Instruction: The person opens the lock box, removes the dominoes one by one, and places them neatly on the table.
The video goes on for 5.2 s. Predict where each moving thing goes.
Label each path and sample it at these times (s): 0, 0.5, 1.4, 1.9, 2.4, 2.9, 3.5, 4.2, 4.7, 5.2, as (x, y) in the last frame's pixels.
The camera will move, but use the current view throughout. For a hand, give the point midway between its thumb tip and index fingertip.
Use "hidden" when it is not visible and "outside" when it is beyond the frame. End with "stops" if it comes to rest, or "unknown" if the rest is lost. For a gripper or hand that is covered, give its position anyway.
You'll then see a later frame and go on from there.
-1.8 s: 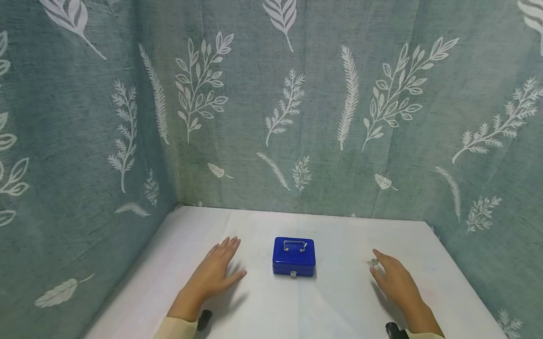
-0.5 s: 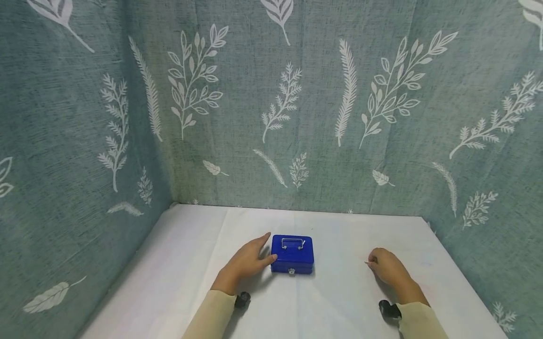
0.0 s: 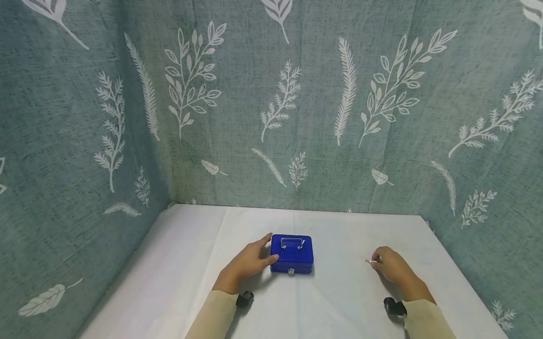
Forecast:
small silver keys on a ring: (371, 261) (366, 259) (332, 262) (317, 267) (312, 272) (300, 276) (294, 276) (293, 274) (292, 272) (291, 280)
right hand: (365, 263) (360, 261) (326, 264) (312, 270) (305, 277) (295, 282) (288, 282) (287, 281) (284, 277) (286, 276)

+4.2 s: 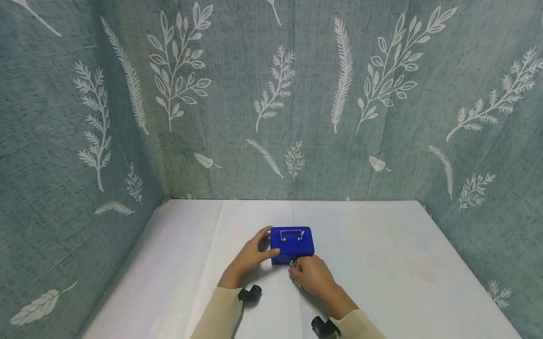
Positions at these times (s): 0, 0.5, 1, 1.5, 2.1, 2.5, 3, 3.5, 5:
right hand: (287, 273) (284, 270) (286, 269) (287, 270) (290, 271) (293, 271) (310, 244) (302, 242) (303, 232)

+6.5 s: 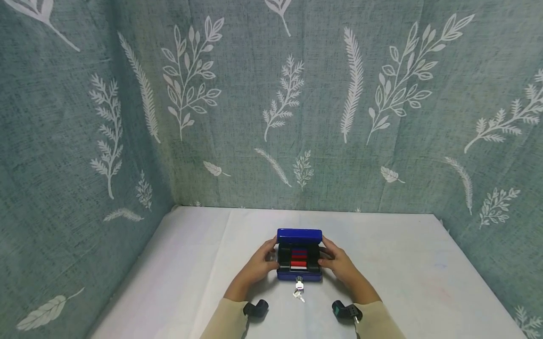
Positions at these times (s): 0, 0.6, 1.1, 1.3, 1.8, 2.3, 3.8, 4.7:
right hand: (311, 247) (311, 247) (310, 248) (310, 250) (310, 251) (310, 252) (305, 249) (291, 254)

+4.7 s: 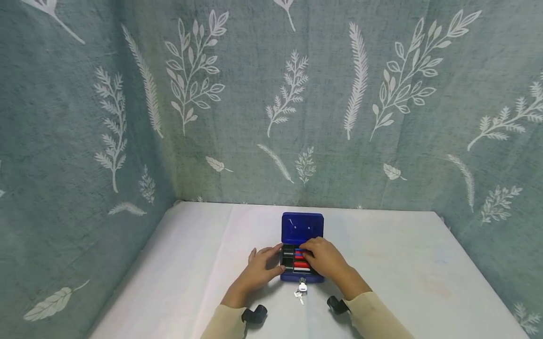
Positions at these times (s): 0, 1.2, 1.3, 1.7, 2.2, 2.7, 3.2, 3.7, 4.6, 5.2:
blue domino: (300, 250) (300, 251) (300, 251) (301, 251) (300, 251) (302, 248) (305, 244) (308, 245) (316, 244) (326, 248)
right hand: (294, 250) (290, 252) (290, 252) (292, 252) (292, 250) (294, 246) (297, 241) (301, 238) (309, 238) (318, 242)

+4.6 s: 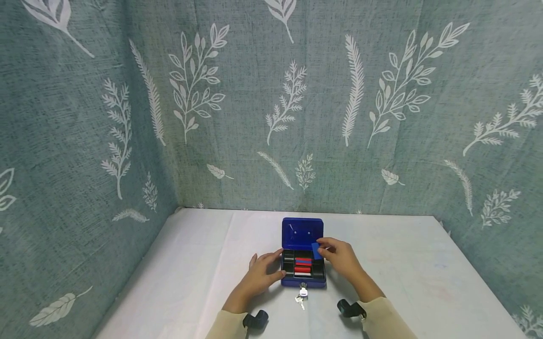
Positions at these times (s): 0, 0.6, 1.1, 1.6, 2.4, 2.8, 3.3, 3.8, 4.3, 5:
blue domino: (317, 250) (327, 254) (332, 257) (334, 260) (337, 264) stops
right hand: (310, 245) (319, 249) (324, 250) (327, 253) (329, 258) stops

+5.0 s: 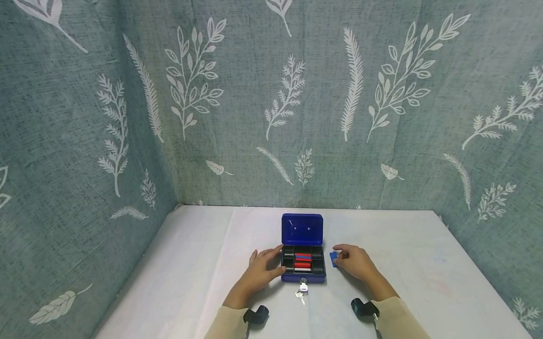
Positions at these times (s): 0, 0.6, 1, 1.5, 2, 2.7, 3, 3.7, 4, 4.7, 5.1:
right hand: (327, 254) (327, 255) (327, 256) (327, 255) (327, 255) (327, 252) (325, 250) (315, 248) (310, 247) (298, 247) (294, 249)

